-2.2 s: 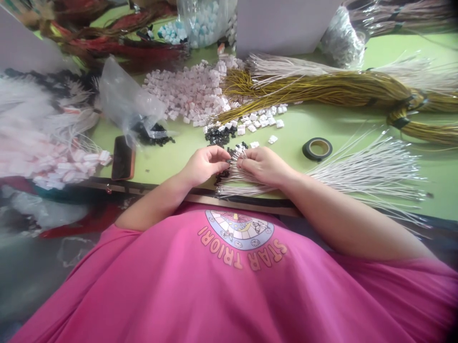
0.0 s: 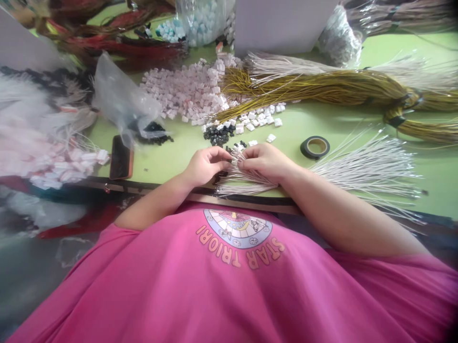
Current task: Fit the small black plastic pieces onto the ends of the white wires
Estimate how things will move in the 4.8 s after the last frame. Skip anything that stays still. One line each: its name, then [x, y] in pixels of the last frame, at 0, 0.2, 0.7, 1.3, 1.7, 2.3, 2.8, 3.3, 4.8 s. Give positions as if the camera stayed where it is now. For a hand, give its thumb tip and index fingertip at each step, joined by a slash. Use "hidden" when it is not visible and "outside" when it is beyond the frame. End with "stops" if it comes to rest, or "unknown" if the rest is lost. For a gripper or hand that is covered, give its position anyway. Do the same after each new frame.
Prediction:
small black plastic piece: hidden hidden hidden hidden [207, 135] [232, 158] [233, 159] [233, 160] hidden
left hand: [232, 165]/[230, 160] [234, 167]/[230, 160] [238, 170]/[234, 163] [219, 163]/[223, 159] [204, 138]/[206, 139] [228, 162]/[232, 156] [230, 161]/[235, 159] [233, 164]/[232, 158] [207, 143]/[211, 139]
right hand: [242, 167]/[244, 170] [241, 166]/[245, 171] [239, 167]/[245, 172] [240, 163]/[240, 166] [238, 163]/[239, 167] [239, 162]/[240, 166] [238, 164]/[240, 169] [238, 163]/[241, 168] [238, 164]/[235, 164]

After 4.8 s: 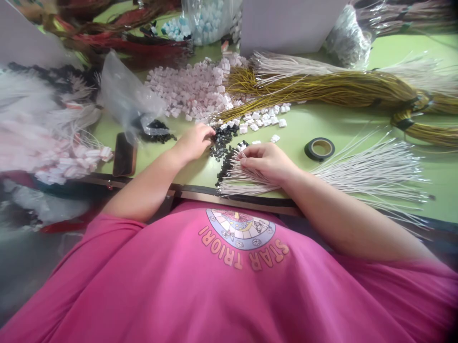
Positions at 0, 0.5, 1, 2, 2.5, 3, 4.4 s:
small black plastic piece: [213, 137] [219, 148] [233, 159] [235, 163] hidden hidden hidden
small black plastic piece: hidden hidden hidden hidden hidden [216, 141] [233, 158]
left hand: [210, 142]/[214, 138] [217, 146]/[221, 148] [235, 164]/[232, 156] [234, 166]/[235, 161] [220, 159]/[224, 155] [213, 143]/[216, 142] [232, 161]/[232, 156]

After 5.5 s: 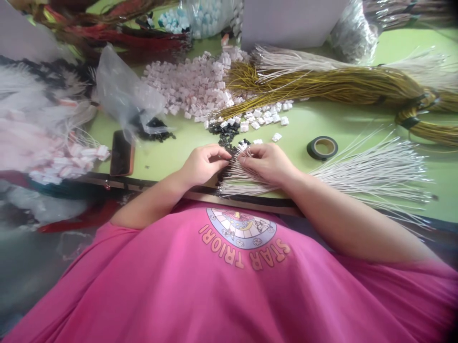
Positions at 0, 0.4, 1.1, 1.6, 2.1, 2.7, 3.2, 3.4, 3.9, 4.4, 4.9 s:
small black plastic piece: hidden hidden [216, 149] [219, 147] [236, 159] [237, 161] [238, 163] hidden hidden hidden hidden
small black plastic piece: hidden hidden hidden hidden hidden hidden hidden hidden [209, 149] [229, 158] [235, 159]
left hand: [227, 161]/[228, 158] [213, 149]/[213, 147] [215, 149]/[214, 149] [219, 150]/[218, 150] [237, 161]/[234, 157] [237, 163]/[236, 159] [236, 165]/[237, 162] [233, 167]/[235, 164] [206, 152]/[210, 146] [226, 162]/[226, 156] [233, 162]/[235, 157]

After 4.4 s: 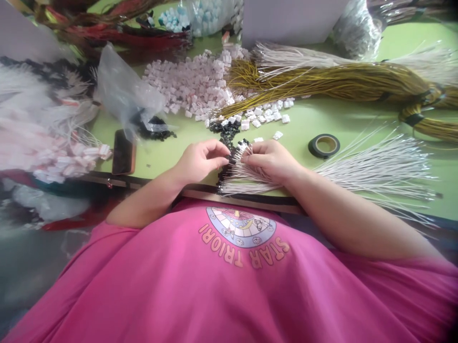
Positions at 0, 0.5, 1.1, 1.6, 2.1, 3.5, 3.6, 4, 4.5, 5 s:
small black plastic piece: [229, 157] [235, 158] [237, 162] hidden hidden hidden hidden hidden hidden hidden
small black plastic piece: hidden hidden hidden [208, 160] [231, 155] hidden hidden hidden hidden hidden
small black plastic piece: hidden hidden hidden hidden hidden hidden [211, 149] [219, 148] [236, 157] [238, 159]
left hand: [226, 161]/[226, 155] [233, 161]/[235, 156] [236, 164]/[239, 163] [207, 162]/[206, 158] [229, 157]/[229, 154] [210, 152]/[213, 146] [208, 151]/[211, 146] [216, 149]/[220, 149] [235, 160]/[237, 155] [238, 163]/[238, 157]

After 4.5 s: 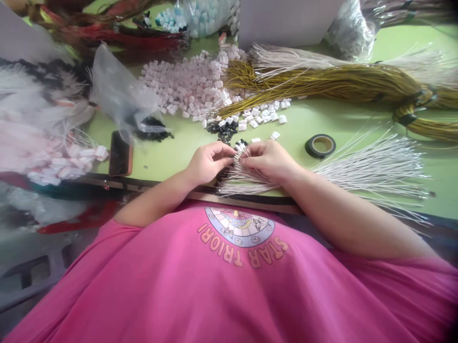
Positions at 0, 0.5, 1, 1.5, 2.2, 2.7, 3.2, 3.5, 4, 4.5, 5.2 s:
small black plastic piece: hidden hidden hidden hidden hidden [211, 156] [222, 154] [231, 156] [234, 158] hidden hidden
left hand: [233, 160]/[234, 155] [236, 163]/[236, 157] [236, 165]/[236, 159] [237, 166]/[236, 159] [234, 164]/[234, 162] [208, 159]/[210, 154] [219, 156]/[222, 156] [232, 159]/[230, 154] [235, 161]/[232, 155] [226, 156]/[226, 151] [219, 157]/[223, 155]
right hand: [244, 164]/[242, 164] [244, 165]/[242, 167] [243, 165]/[244, 169] [245, 167]/[245, 171] [241, 164]/[242, 169] [244, 160]/[239, 159] [244, 162]/[242, 164] [243, 159]/[242, 165] [242, 158]/[241, 168] [242, 155]/[240, 159] [243, 161]/[238, 162]

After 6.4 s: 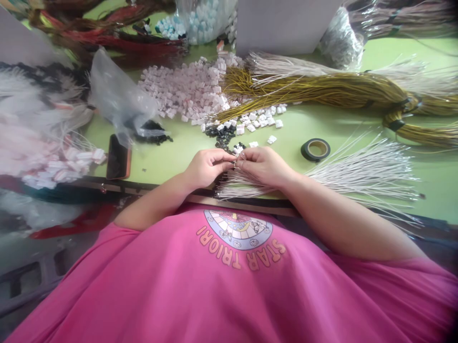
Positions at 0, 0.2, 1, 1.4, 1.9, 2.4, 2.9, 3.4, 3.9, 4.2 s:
small black plastic piece: hidden hidden [215, 163] [230, 160] [232, 162] [234, 165] hidden hidden hidden hidden
left hand: [234, 165]/[237, 160] [235, 164]/[238, 162] [213, 164]/[216, 164] [230, 163]/[230, 158] [231, 164]/[230, 160] [232, 167]/[233, 164] [231, 147]/[235, 136] [207, 155]/[213, 150] [213, 152]/[212, 154] [217, 151]/[216, 149]
right hand: [239, 163]/[240, 169] [238, 163]/[238, 169] [243, 163]/[240, 166] [241, 165]/[240, 169] [242, 164]/[240, 169] [238, 165]/[237, 171] [241, 157]/[239, 161] [240, 162]/[236, 159] [240, 164]/[236, 164] [241, 161]/[237, 164]

